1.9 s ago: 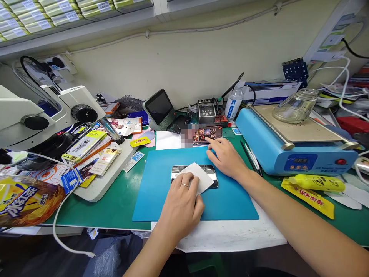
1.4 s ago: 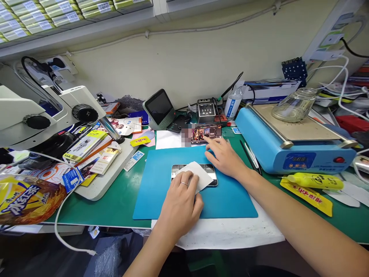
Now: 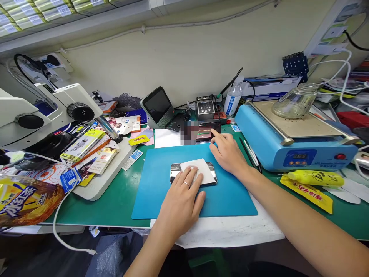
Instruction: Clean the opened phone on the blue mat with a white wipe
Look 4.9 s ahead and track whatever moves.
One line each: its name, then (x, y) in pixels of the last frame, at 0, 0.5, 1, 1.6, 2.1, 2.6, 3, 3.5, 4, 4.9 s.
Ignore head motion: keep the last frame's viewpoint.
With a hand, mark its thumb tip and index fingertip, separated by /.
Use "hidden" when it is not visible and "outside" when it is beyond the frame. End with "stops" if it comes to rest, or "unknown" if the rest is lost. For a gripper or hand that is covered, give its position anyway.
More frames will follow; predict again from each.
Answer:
white wipe: (197, 170) (197, 170) (196, 170) (192, 175) (189, 174) (184, 172) (180, 169) (188, 173) (202, 178) (187, 167)
left hand: (204, 192)/(205, 173) (204, 192)/(205, 174) (203, 192)/(204, 174) (198, 187)/(196, 172) (198, 186)/(193, 172) (201, 189)/(196, 169) (201, 181)/(187, 161) (212, 196)/(197, 169) (228, 205)/(208, 174) (215, 186)/(196, 162)
right hand: (211, 143)/(209, 145) (205, 149)/(200, 146) (210, 145)/(206, 147) (216, 142)/(213, 141) (215, 138)/(213, 135) (215, 139)/(212, 136) (216, 139)/(214, 138) (211, 154)/(210, 159) (210, 153)/(213, 161) (207, 148)/(204, 149)

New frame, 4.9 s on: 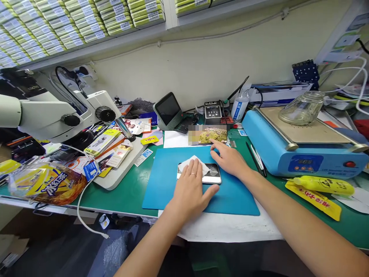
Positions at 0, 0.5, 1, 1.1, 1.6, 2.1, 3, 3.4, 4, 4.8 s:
white wipe: (193, 166) (186, 168) (210, 173) (207, 173) (192, 167) (205, 169) (199, 168) (214, 173) (187, 165) (193, 168)
left hand: (218, 185)/(201, 162) (207, 188)/(195, 165) (239, 200)/(219, 170) (231, 199)/(214, 170) (217, 187)/(200, 164) (230, 191)/(213, 167) (223, 187)/(209, 165) (240, 199)/(223, 170) (206, 182)/(195, 162) (213, 188)/(200, 165)

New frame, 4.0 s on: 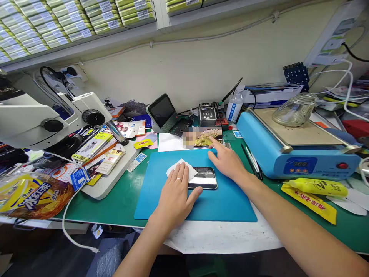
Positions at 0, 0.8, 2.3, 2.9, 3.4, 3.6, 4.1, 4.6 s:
white wipe: (182, 169) (187, 172) (196, 175) (188, 173) (183, 170) (183, 171) (201, 175) (203, 176)
left hand: (201, 187)/(190, 166) (209, 194)/(195, 169) (220, 202)/(206, 173) (217, 201)/(198, 170) (205, 189)/(191, 166) (206, 194)/(192, 168) (228, 203)/(210, 173) (229, 205)/(212, 174)

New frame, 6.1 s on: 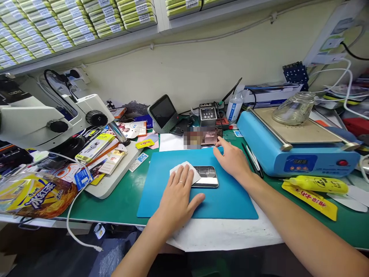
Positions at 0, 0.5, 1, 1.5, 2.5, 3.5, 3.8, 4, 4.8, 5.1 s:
white wipe: (185, 172) (194, 171) (194, 170) (207, 173) (206, 174) (186, 175) (186, 170) (187, 170) (183, 174) (195, 170)
left hand: (203, 193)/(194, 169) (222, 197)/(205, 169) (222, 197)/(205, 169) (232, 198)/(217, 171) (231, 198)/(217, 171) (208, 200)/(196, 172) (210, 195)/(198, 168) (210, 195)/(198, 169) (202, 198)/(193, 172) (222, 200)/(225, 174)
right hand: (216, 147)/(214, 145) (210, 151)/(206, 145) (208, 152)/(204, 145) (210, 151)/(206, 146) (205, 156)/(201, 141) (209, 152)/(205, 153) (194, 154)/(190, 149) (192, 152)/(189, 149) (197, 170)/(193, 166) (192, 192)/(191, 167)

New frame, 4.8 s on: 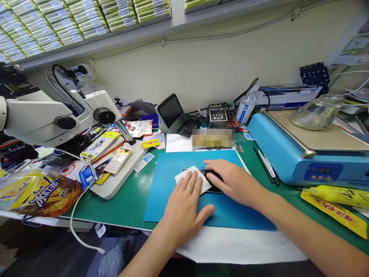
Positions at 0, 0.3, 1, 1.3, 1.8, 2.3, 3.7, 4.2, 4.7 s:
white wipe: (193, 178) (205, 174) (206, 181) (190, 173) (186, 173) (190, 176) (182, 173) (184, 177) (199, 176)
left hand: (214, 205)/(203, 177) (235, 208)/(239, 180) (235, 224)/(241, 193) (218, 201)/(222, 179) (207, 203)/(214, 181) (215, 211)/(220, 183) (206, 200)/(210, 181) (210, 209)/(215, 183) (227, 207)/(231, 183)
right hand: (208, 175)/(202, 170) (204, 198)/(201, 171) (197, 201)/(203, 176) (185, 187)/(191, 166) (175, 188)/(183, 167) (180, 195)/(188, 170) (173, 187)/(181, 166) (176, 194)/(184, 171) (191, 190)/(196, 168)

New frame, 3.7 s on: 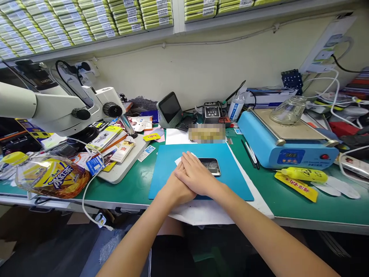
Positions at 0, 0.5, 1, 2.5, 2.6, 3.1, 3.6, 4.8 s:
white wipe: (182, 160) (184, 163) (196, 163) (185, 156) (183, 160) (192, 156) (203, 163) (201, 163)
left hand: (202, 181)/(205, 166) (205, 188)/(209, 167) (218, 185)/(222, 167) (205, 177)/(209, 160) (203, 185)/(207, 164) (213, 176)/(218, 159) (231, 191)/(233, 170) (222, 199)/(226, 174)
right hand: (175, 170)/(180, 155) (177, 176)/(183, 159) (190, 173)/(193, 156) (179, 166)/(185, 153) (175, 173)/(180, 157) (186, 163)/(191, 152) (202, 173)/(205, 159) (191, 183)/(194, 163)

